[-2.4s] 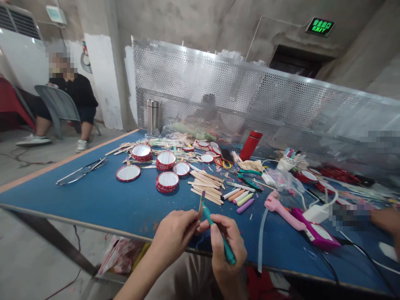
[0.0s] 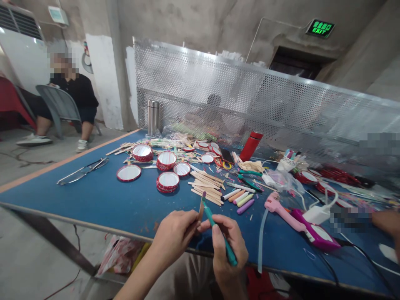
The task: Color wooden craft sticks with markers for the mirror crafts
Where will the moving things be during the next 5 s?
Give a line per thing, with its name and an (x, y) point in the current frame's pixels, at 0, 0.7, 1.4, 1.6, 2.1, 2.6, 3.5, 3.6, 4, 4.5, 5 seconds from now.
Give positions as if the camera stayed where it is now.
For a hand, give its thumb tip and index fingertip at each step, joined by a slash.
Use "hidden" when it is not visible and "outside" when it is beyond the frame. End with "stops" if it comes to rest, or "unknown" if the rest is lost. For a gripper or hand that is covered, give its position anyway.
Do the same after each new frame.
teal marker: (220, 234) (221, 234) (221, 234) (221, 233) (222, 234) (219, 233) (228, 232) (229, 231) (227, 231) (227, 226) (246, 226)
right hand: (216, 226)/(212, 220) (218, 226)/(215, 219) (217, 227)/(214, 220) (219, 225)/(215, 220) (219, 226)/(216, 219) (215, 226)/(213, 219) (224, 224)/(221, 218) (224, 222)/(222, 216) (223, 219)/(220, 217) (219, 215)/(219, 210) (249, 226)/(240, 212)

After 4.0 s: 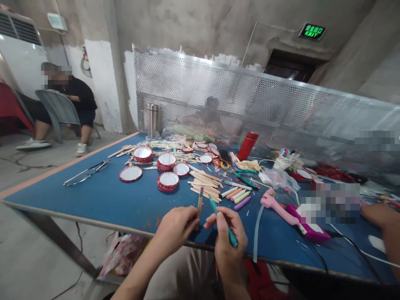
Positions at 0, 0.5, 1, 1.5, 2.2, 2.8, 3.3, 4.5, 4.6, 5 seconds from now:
teal marker: (223, 223) (223, 218) (241, 219) (253, 209) stops
purple marker: (242, 203) (242, 203) (242, 203) (242, 203) (241, 207) (239, 213) (224, 227) (212, 229) stops
right hand: (220, 213)/(217, 211) (216, 210)/(216, 205) (244, 219)/(236, 206) (264, 202)/(257, 191) (231, 197)/(231, 192) (229, 201)/(228, 204) (220, 216)/(215, 213) (208, 224)/(201, 217) stops

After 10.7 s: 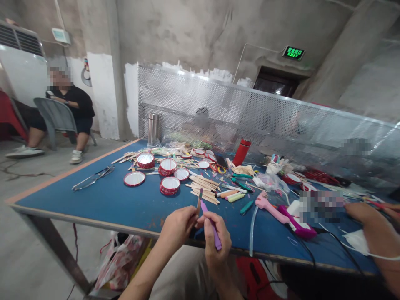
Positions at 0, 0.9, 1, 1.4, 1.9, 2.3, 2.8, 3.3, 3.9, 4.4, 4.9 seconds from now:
purple marker: (212, 226) (212, 226) (212, 226) (211, 226) (214, 223) (238, 212) (234, 207) (239, 209) stops
white marker with black end: (223, 193) (223, 193) (223, 193) (223, 193) (223, 193) (223, 193) (223, 193) (223, 193) (223, 193) (221, 191) (232, 187)
right hand: (208, 222)/(202, 216) (208, 222)/(203, 217) (207, 221)/(202, 217) (207, 222)/(202, 217) (210, 220)/(208, 210) (242, 208)/(234, 202) (241, 200)/(237, 202) (254, 185)/(250, 186) (235, 188)/(231, 190) (223, 199)/(225, 192) (228, 186)/(227, 184)

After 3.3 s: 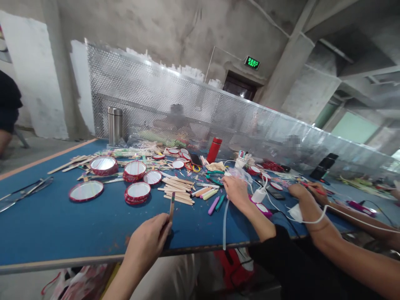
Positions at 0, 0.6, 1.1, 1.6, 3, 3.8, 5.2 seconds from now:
white marker with black end: (199, 192) (199, 192) (196, 192) (205, 188) (188, 234) stops
right hand: (225, 182)/(222, 182) (209, 186)/(205, 188) (198, 198)/(200, 191) (202, 186)/(200, 184) (179, 220)/(180, 215) stops

